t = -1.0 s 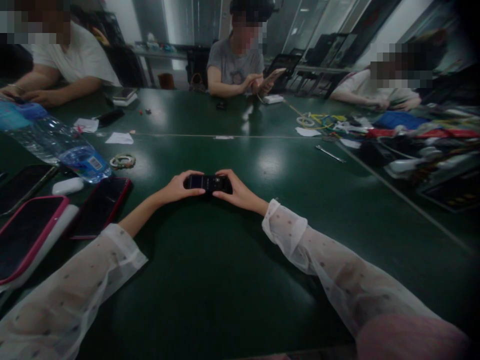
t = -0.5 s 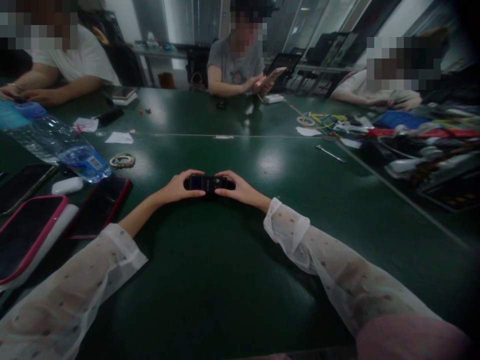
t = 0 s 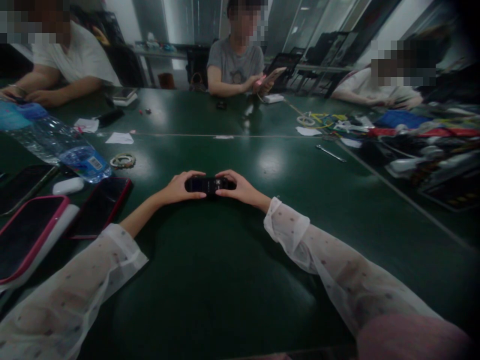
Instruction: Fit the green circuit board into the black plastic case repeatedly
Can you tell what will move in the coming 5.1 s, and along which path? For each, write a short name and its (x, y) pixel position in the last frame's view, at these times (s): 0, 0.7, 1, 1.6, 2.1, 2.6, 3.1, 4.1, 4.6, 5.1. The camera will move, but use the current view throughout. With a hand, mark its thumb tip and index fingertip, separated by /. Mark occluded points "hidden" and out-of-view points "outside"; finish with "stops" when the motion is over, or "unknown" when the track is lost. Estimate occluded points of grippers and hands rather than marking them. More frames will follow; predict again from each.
black plastic case: (210, 185) (210, 184) (210, 184) (210, 183) (210, 182) (210, 180) (212, 178) (238, 165) stops
right hand: (219, 194)/(217, 177) (218, 193)/(216, 177) (219, 193)/(216, 176) (218, 194)/(216, 176) (219, 193)/(217, 176) (219, 191)/(219, 175) (220, 187)/(221, 173) (239, 171)/(249, 162) (238, 172)/(253, 157) (238, 173)/(251, 158)

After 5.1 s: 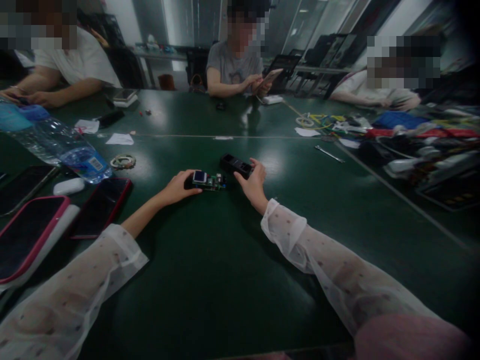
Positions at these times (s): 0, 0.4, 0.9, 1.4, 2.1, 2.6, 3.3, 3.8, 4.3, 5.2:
black plastic case: (237, 166) (236, 166) (220, 164) (208, 176) (206, 179) (209, 180) (210, 179) (210, 178) (211, 176) (217, 167)
left hand: (201, 190)/(202, 172) (200, 191)/(201, 173) (200, 190)/(200, 173) (201, 193)/(195, 162) (201, 192)/(199, 167) (201, 192)/(198, 173) stops
right hand: (238, 173)/(250, 159) (238, 175)/(245, 162) (228, 177)/(233, 159) (225, 180)/(228, 161) (228, 177)/(230, 161) (219, 190)/(219, 169) (220, 190)/(220, 172) unknown

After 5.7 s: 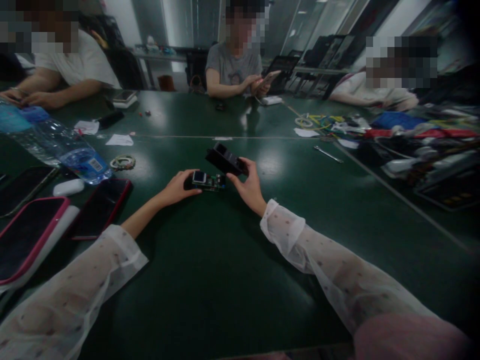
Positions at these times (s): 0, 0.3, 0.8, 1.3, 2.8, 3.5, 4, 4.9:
black plastic case: (227, 161) (237, 161) (232, 167) (232, 167) (233, 168) (232, 165) (215, 169) (206, 180)
right hand: (229, 175)/(240, 158) (237, 171)/(248, 160) (235, 177)/(244, 163) (235, 177)/(243, 163) (236, 177)/(243, 164) (236, 174)/(243, 163) (225, 180)/(229, 161) (225, 180)/(226, 164)

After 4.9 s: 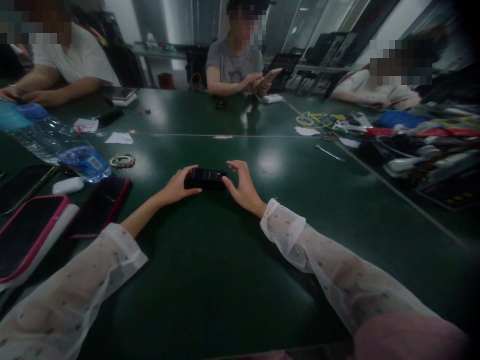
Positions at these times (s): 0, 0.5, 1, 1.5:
right hand: (225, 179)/(227, 162) (218, 189)/(219, 166) (219, 190)/(219, 171) (219, 190)/(220, 172)

